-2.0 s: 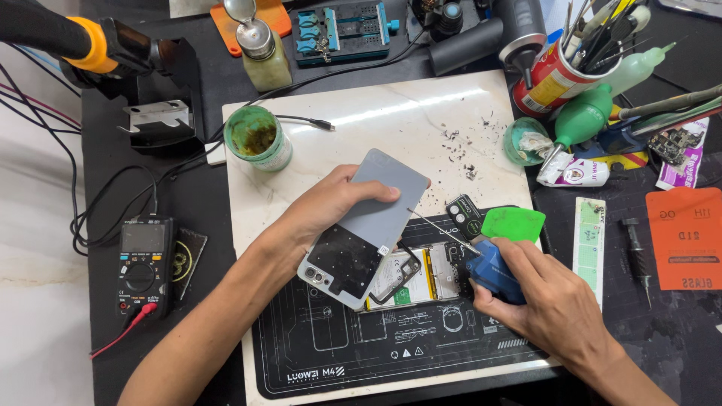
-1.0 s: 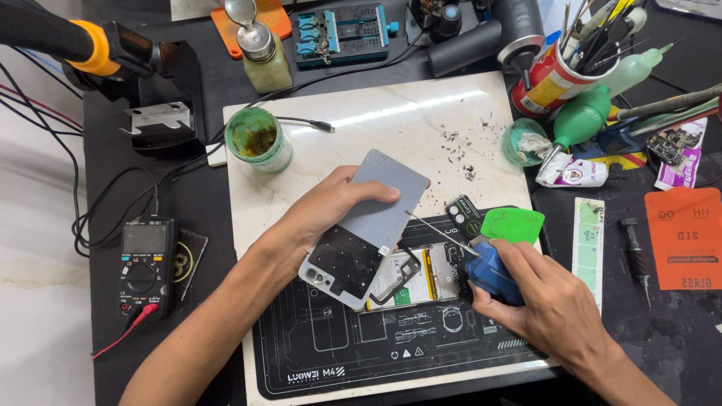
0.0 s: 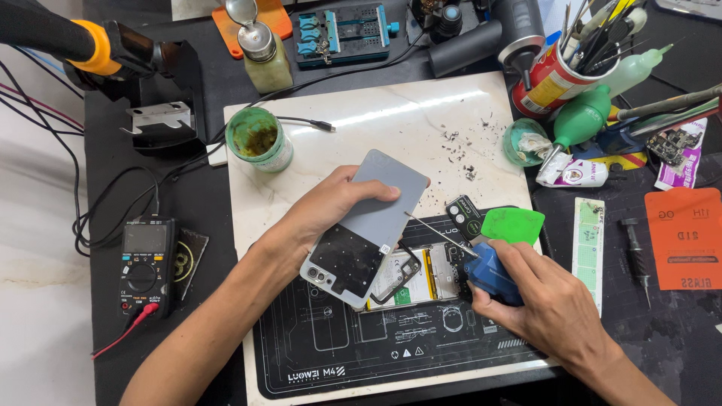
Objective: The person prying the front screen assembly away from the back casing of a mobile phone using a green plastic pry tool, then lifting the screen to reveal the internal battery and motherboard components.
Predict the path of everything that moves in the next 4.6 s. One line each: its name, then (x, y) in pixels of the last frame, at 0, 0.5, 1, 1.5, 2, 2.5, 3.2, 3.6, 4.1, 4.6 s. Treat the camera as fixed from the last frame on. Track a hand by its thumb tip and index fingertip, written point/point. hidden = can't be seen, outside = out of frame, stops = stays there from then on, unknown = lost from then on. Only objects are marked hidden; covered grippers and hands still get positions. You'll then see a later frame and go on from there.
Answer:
grey phone back cover: (365, 229) (364, 226) (365, 228) (365, 225) (366, 227) (370, 224) (438, 290) (481, 322) (539, 322) (578, 325)
blue rotary glue remover tool: (493, 273) (489, 279) (494, 273) (492, 277) (493, 274) (496, 270) (522, 304) (539, 314) (585, 308) (617, 306)
left hand: (396, 193)/(394, 194) (393, 190)/(397, 190) (395, 192)/(397, 194) (394, 188)/(398, 190) (394, 190)/(398, 192) (396, 181)/(403, 183) (462, 301)/(458, 235) (457, 255)/(451, 242) (465, 278)/(449, 263) (468, 290)/(457, 280)
right hand: (476, 292)/(489, 243) (472, 299)/(484, 245) (477, 292)/(489, 243) (474, 296)/(486, 242) (475, 292)/(488, 244) (478, 284)/(496, 237) (529, 289)/(470, 274) (528, 317)/(496, 264) (568, 334)/(544, 295) (630, 341)/(588, 296)

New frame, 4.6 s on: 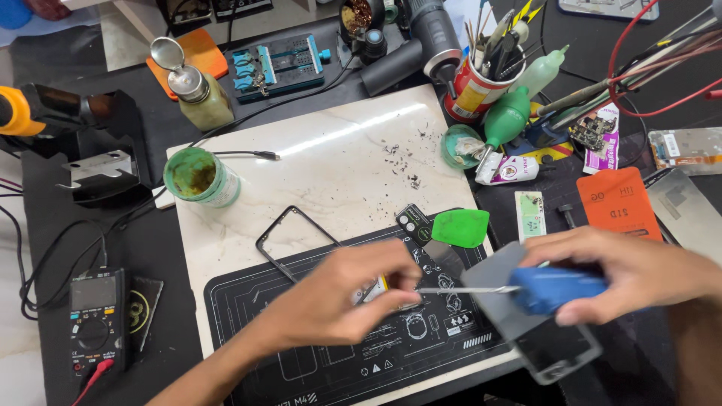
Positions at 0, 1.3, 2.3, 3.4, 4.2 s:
grey phone back cover: (530, 314) (363, 223) (339, 231) stops
blue rotary glue remover tool: (561, 290) (508, 246) (480, 262) stops
left hand: (408, 298)/(398, 288) (371, 236)/(380, 211) (348, 234)/(358, 211) stops
right hand: (575, 322)/(536, 284) (489, 260)/(482, 215) (462, 286)/(472, 233) stops

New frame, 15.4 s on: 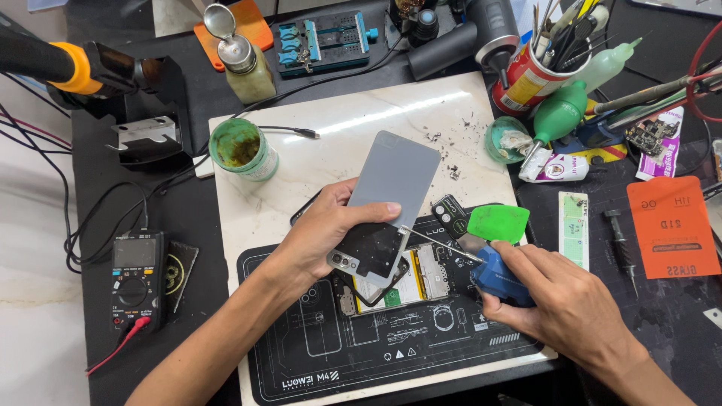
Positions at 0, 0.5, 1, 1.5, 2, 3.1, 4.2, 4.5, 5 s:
grey phone back cover: (385, 209) (384, 206) (394, 196) (456, 229) (458, 246) (485, 288) (394, 180) (404, 196) (400, 190)
blue rotary glue remover tool: (502, 277) (496, 284) (521, 271) (526, 247) (530, 252) (548, 245) (572, 222) (555, 222) (547, 227)
left hand: (394, 212)/(402, 195) (394, 208)/(401, 190) (399, 199)/(408, 181) (461, 283)/(465, 233) (465, 292)/(465, 249) (448, 294)/(493, 260) (412, 216)/(416, 206) (413, 214)/(422, 199) (416, 214)/(419, 194)
right hand: (489, 300)/(500, 246) (479, 307)/(492, 250) (496, 291)/(497, 250) (486, 262)/(503, 231) (489, 266)/(511, 232) (500, 264)/(527, 222) (535, 231)/(544, 197) (514, 240)/(537, 205) (505, 245)/(528, 210)

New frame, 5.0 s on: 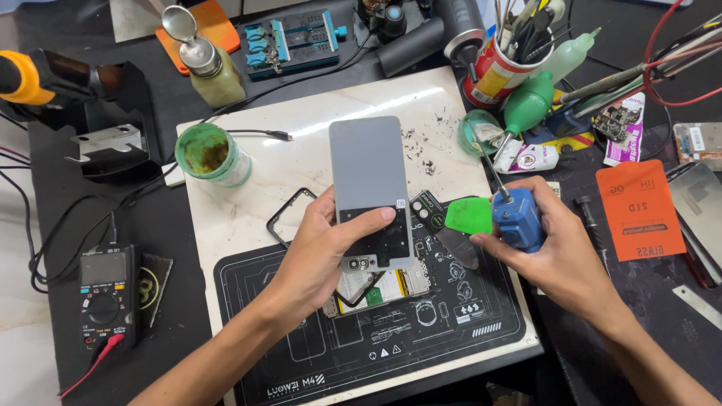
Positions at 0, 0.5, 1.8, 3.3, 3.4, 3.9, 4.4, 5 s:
grey phone back cover: (371, 193) (376, 201) (351, 190) (362, 202) stops
blue rotary glue remover tool: (518, 221) (505, 226) (495, 250) (480, 263) stops
left hand: (387, 217)/(390, 196) (391, 220)/(393, 197) (361, 204)/(368, 182) (364, 216)/(371, 197) stops
right hand: (479, 241)/(499, 205) (476, 249)/(484, 220) (474, 273)/(480, 223) (465, 288)/(472, 235) stops

